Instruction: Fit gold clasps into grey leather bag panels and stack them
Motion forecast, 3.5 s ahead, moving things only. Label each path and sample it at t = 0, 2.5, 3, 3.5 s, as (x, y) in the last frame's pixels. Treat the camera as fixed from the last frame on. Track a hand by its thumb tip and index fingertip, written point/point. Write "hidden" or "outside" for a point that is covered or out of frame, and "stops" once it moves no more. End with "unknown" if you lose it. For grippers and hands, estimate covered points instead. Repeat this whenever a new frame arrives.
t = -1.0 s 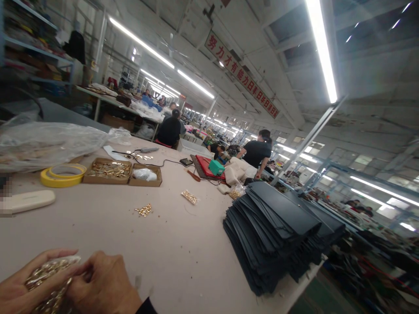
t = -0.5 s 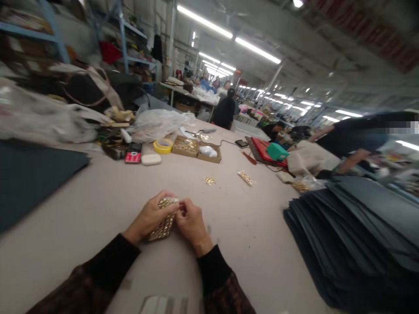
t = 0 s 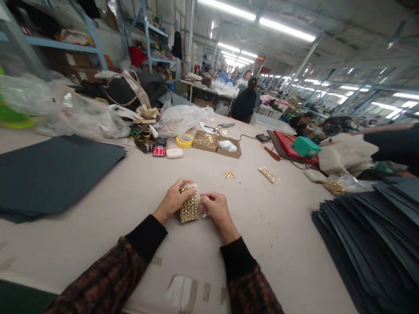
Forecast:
clear plastic packet of gold clasps: (190, 204) (199, 212) hidden hidden

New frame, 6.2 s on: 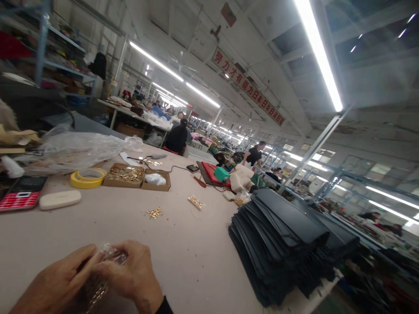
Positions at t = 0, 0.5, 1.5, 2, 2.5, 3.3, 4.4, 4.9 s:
clear plastic packet of gold clasps: (100, 281) (104, 279) (102, 288) (102, 298) (107, 303) (98, 295) (96, 299) (115, 277)
right hand: (94, 269)/(103, 255) (113, 260)/(111, 264) (124, 254)/(116, 250) (116, 263)/(122, 248) (122, 259)/(121, 253) (120, 257)/(115, 252) (113, 258)/(109, 265) (124, 252)/(123, 245)

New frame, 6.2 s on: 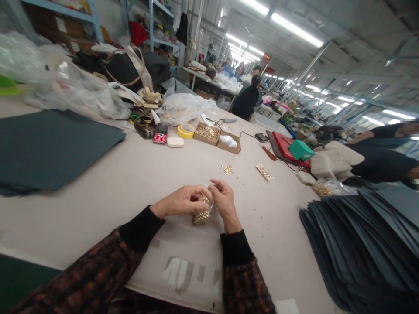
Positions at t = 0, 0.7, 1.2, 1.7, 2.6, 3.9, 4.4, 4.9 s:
clear plastic packet of gold clasps: (203, 208) (204, 194) (201, 207) (201, 211) (206, 211) (189, 203) (193, 205) (197, 207)
right hand: (209, 186)/(209, 182) (206, 189)/(208, 181) (204, 186)/(204, 182) (206, 190)/(205, 184) (211, 187)/(211, 194) (193, 195)/(196, 190) unknown

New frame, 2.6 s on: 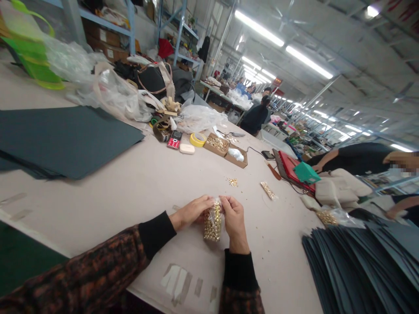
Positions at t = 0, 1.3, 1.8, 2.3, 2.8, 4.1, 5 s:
clear plastic packet of gold clasps: (213, 221) (198, 210) (202, 213) (206, 216) (199, 215) stops
right hand: (220, 198)/(219, 205) (203, 203)/(205, 199) unknown

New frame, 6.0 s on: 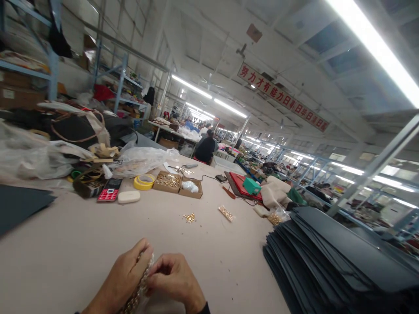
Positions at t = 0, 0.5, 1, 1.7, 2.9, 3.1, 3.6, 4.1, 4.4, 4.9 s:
clear plastic packet of gold clasps: (138, 290) (135, 284) (126, 296) (127, 296) (127, 291) (127, 289) (121, 286) (125, 286) (125, 285) (126, 281)
left hand: (153, 247)/(145, 262) (150, 243)/(141, 256) (147, 250)/(142, 261) (147, 249)/(142, 261) (147, 250)/(139, 262) (143, 249)/(138, 260) (140, 242)/(131, 257) (140, 247)/(128, 266) (136, 248)/(125, 270) (135, 245)/(120, 267)
right hand: (141, 287)/(146, 281) (141, 284)/(139, 277) (136, 289)/(140, 287) (134, 290)/(144, 281) (133, 303)/(134, 298) (134, 302)/(136, 291) (132, 301)/(128, 299) (128, 294)/(128, 292) (125, 291)/(119, 300) (125, 295)/(120, 298)

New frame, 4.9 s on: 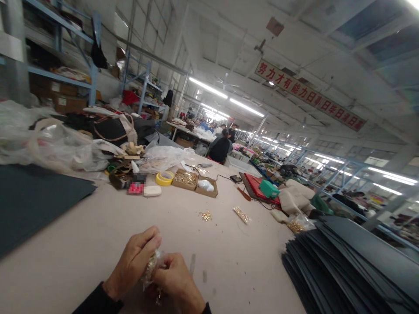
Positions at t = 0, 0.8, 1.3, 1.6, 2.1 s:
clear plastic packet of gold clasps: (152, 267) (153, 252) (163, 239) (164, 237) (164, 235)
left hand: (160, 235)/(148, 253) (155, 223)/(156, 222) (168, 250)/(164, 212) (169, 250)/(165, 213) (173, 252)/(168, 220)
right hand: (151, 279)/(147, 281) (157, 267)/(160, 254) (170, 255)/(177, 242) (172, 255)/(179, 241) (174, 248)/(183, 238)

